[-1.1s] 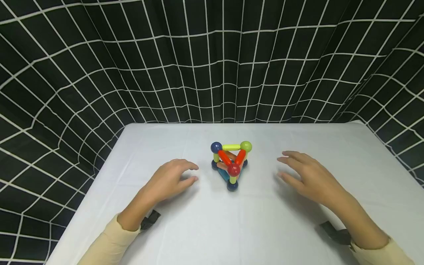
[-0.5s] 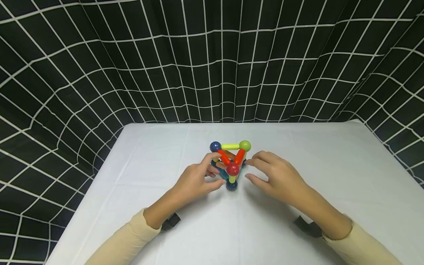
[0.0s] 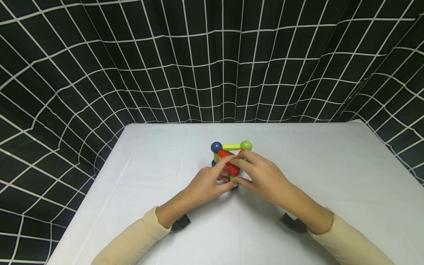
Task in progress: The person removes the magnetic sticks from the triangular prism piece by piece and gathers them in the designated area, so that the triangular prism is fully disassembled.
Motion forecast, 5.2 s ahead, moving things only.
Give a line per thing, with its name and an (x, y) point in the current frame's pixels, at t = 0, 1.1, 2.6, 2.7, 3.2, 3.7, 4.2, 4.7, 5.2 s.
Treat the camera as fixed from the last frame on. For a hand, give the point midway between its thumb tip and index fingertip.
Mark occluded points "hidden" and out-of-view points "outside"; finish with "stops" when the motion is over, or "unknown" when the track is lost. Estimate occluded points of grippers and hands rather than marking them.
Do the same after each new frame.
red magnetic ball: (234, 169) (233, 169) (232, 169) (232, 169) (236, 165) (248, 150) (260, 132) (259, 129) (257, 133)
right hand: (236, 173) (236, 171) (233, 171) (233, 171) (237, 169) (250, 152) (263, 133) (262, 129) (260, 133)

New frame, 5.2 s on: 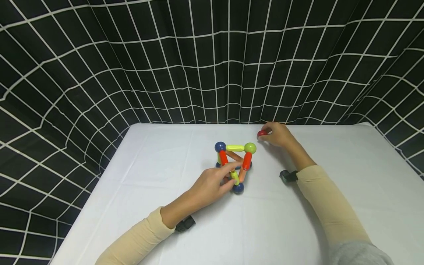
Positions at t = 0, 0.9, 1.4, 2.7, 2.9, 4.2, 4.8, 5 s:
red magnetic stick: (247, 161) (247, 161) (247, 161) (248, 159) (249, 158) (258, 152) stops
left hand: (243, 173) (243, 173) (244, 173) (241, 168) (238, 165) (223, 151) stops
right hand: (265, 134) (265, 134) (270, 130) (249, 153) (250, 153) (256, 155) stops

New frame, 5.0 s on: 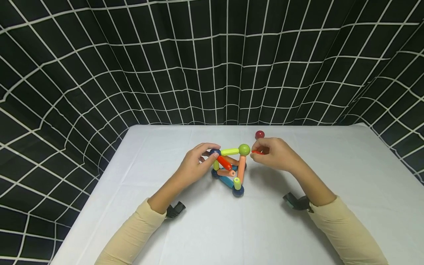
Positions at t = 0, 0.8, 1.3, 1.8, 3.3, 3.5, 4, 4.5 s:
magnetic stick-and-ball triangular prism: (230, 169) (230, 169) (230, 169) (230, 169) (236, 177) stops
red magnetic stick: (258, 152) (267, 149) (270, 152) stops
red magnetic stick: (224, 162) (224, 162) (224, 162) (224, 162) (240, 172) stops
right hand: (257, 155) (270, 151) (273, 155) (273, 155) (237, 177) stops

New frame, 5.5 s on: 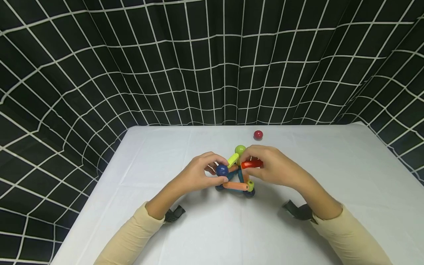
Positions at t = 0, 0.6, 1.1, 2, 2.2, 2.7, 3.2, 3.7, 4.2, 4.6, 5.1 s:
magnetic stick-and-ball triangular prism: (235, 175) (232, 174) (231, 174) (231, 174) (232, 174) (231, 173) (231, 173) (228, 173) (222, 178) stops
red magnetic stick: (252, 164) (264, 155) (269, 154) (271, 159) stops
green magnetic ball: (240, 150) (240, 150) (240, 150) (240, 150) (240, 150) (240, 150) (240, 150) (243, 154) (238, 169) (233, 174) (231, 176)
left hand: (232, 174) (227, 169) (227, 167) (227, 167) (227, 167) (227, 167) (226, 164) (222, 158) (226, 161) (236, 173) (234, 176)
right hand: (247, 170) (261, 160) (273, 157) (277, 161) (277, 161) (276, 159) (273, 157) (244, 161) (239, 175) (234, 179) (232, 182)

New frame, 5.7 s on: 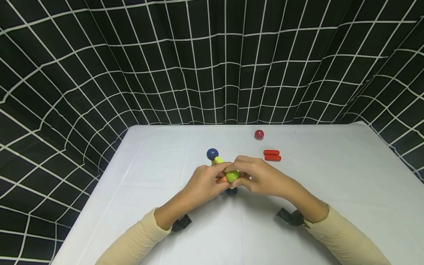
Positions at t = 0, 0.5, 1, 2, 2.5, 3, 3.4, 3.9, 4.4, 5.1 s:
green magnetic ball: (232, 176) (243, 164) (255, 145) (277, 135) (273, 136) (271, 135) stops
left hand: (237, 176) (239, 175) (239, 175) (240, 177) (240, 177) (240, 177) (236, 173) (217, 151) (217, 150) (221, 154)
right hand: (233, 183) (243, 169) (257, 148) (281, 134) (277, 135) (275, 133) (275, 133) (274, 133) (277, 132) (226, 165)

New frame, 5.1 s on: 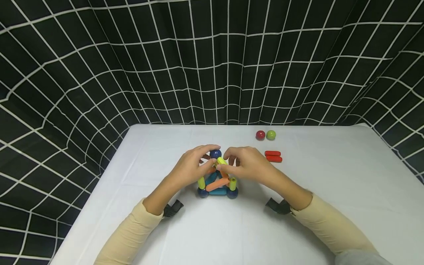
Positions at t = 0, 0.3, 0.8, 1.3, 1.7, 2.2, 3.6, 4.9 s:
lime-yellow magnetic stick: (223, 163) (224, 166) (235, 159) (242, 161) (249, 164) (261, 170) (274, 164) (276, 165)
left hand: (222, 154) (222, 155) (222, 155) (223, 155) (222, 155) (222, 155) (221, 157) (222, 165)
right hand: (227, 166) (225, 168) (235, 162) (243, 163) (251, 165) (267, 172) (280, 166) (216, 161)

